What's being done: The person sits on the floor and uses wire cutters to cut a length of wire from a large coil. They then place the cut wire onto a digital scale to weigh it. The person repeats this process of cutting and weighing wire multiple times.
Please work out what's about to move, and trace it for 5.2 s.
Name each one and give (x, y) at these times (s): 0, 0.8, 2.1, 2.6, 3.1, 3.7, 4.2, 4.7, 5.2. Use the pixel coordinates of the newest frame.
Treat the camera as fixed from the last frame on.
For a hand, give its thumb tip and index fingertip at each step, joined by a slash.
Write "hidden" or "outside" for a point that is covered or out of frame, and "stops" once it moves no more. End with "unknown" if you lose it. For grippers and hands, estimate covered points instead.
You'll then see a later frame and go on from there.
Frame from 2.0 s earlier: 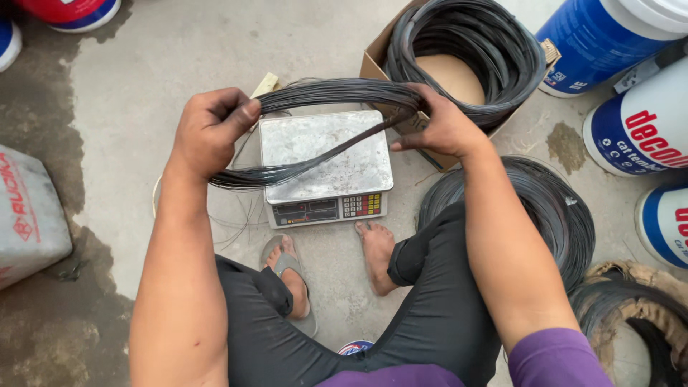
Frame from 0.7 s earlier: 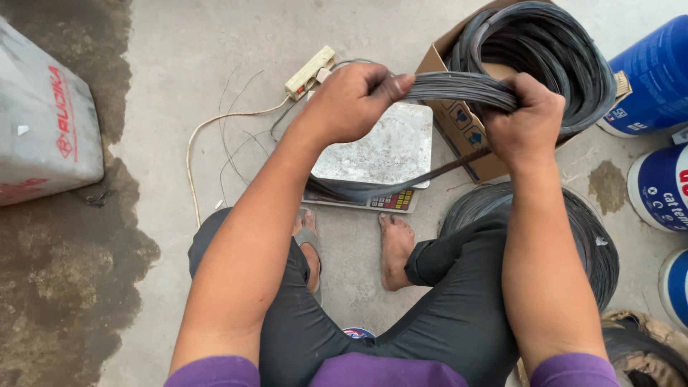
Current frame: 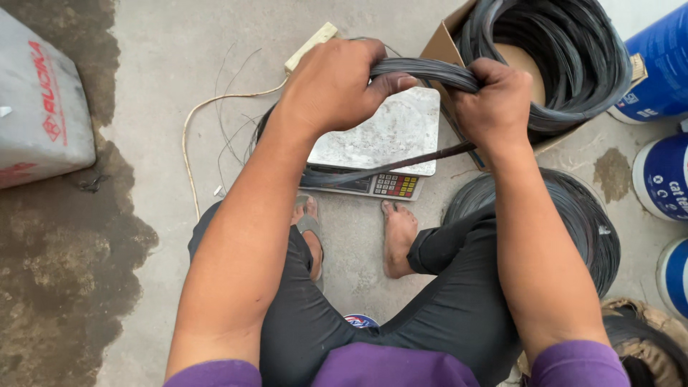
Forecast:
small coil of black wire: (423, 69) (234, 108) (213, 162) (228, 177) (244, 187) (182, 265) (165, 239) (152, 237) (148, 227)
thin strand of wire: hidden hidden (222, 109) (129, 72) (156, 83) (216, 109) (216, 109) (221, 115) (231, 112)
left hand: (414, 79)/(367, 80) (197, 111)/(193, 129) (193, 169)/(202, 183) (202, 190)/(210, 202) (217, 206)/(222, 214) (246, 211)/(250, 215) (224, 189)/(228, 202) (201, 178)/(205, 195) (196, 169)/(202, 187)
right hand: (449, 77)/(471, 99) (263, 109)/(268, 106) (246, 141)/(250, 136) (165, 84)/(169, 88) (217, 92)/(220, 96) (250, 111)/(254, 116) (267, 149)/(275, 147) (224, 138)/(238, 133) (230, 130)/(239, 129)

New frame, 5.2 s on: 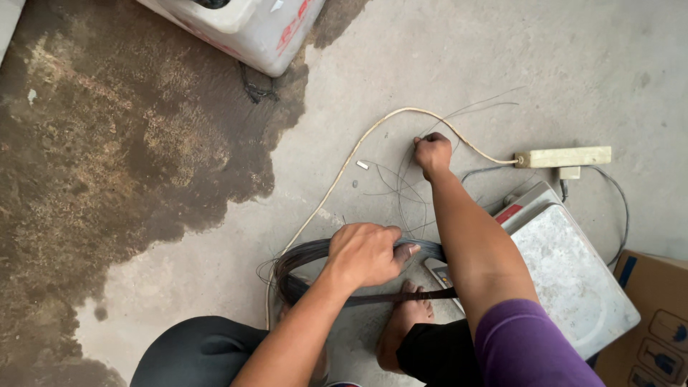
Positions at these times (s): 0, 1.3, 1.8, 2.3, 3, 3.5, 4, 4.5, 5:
small coil of black wire: (314, 249) outside outside outside outside outside outside outside outside
thin strand of wire: (432, 126) hidden hidden outside outside outside outside outside outside
left hand: (414, 249)/(390, 252) outside outside outside outside outside outside outside outside

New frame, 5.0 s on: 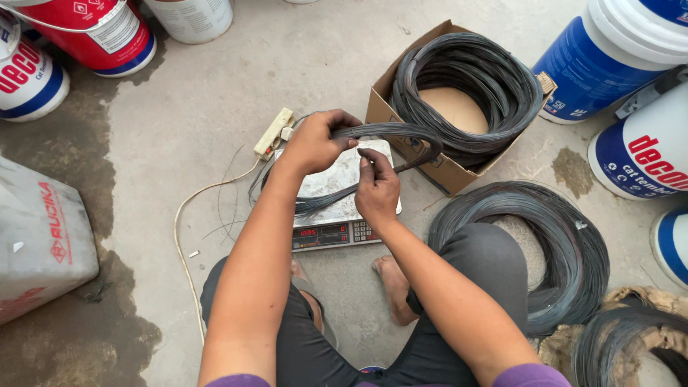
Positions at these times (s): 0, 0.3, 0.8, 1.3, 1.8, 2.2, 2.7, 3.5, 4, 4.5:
small coil of black wire: (376, 129) (375, 140) (364, 145) (364, 146) (372, 151) (372, 144) (364, 148) (363, 153) (367, 149) (363, 137)
thin strand of wire: (359, 148) (359, 147) (357, 155) (372, 142) (376, 65) (374, 128) (363, 138) (372, 145) (353, 118) (370, 135)
left hand: (356, 143)/(362, 125) (355, 151)/(357, 136) (346, 160)/(367, 137) (373, 152)/(374, 145) (375, 152)/(371, 130) (371, 134)/(369, 130) (361, 160)/(358, 155) (368, 165)/(364, 155) (363, 155)/(357, 112) (365, 141)/(363, 132)
right hand: (368, 158)/(360, 149) (367, 154)/(360, 152) (369, 164)/(385, 148) (375, 152)/(368, 138) (371, 134)/(375, 112) (379, 123)/(382, 116) (367, 140)/(369, 132) (376, 163)/(374, 144) (368, 162)/(366, 120) (381, 146)/(371, 141)

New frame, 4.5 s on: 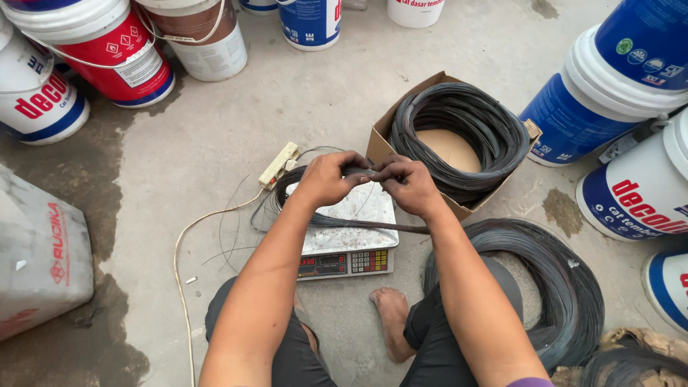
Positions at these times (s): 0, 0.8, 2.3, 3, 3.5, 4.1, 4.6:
right hand: (382, 182)/(372, 177) (372, 188)/(372, 178) (371, 186)/(369, 162) (372, 191)/(370, 176) (372, 189)/(373, 155) (370, 190)/(375, 165) (379, 188)/(378, 160)

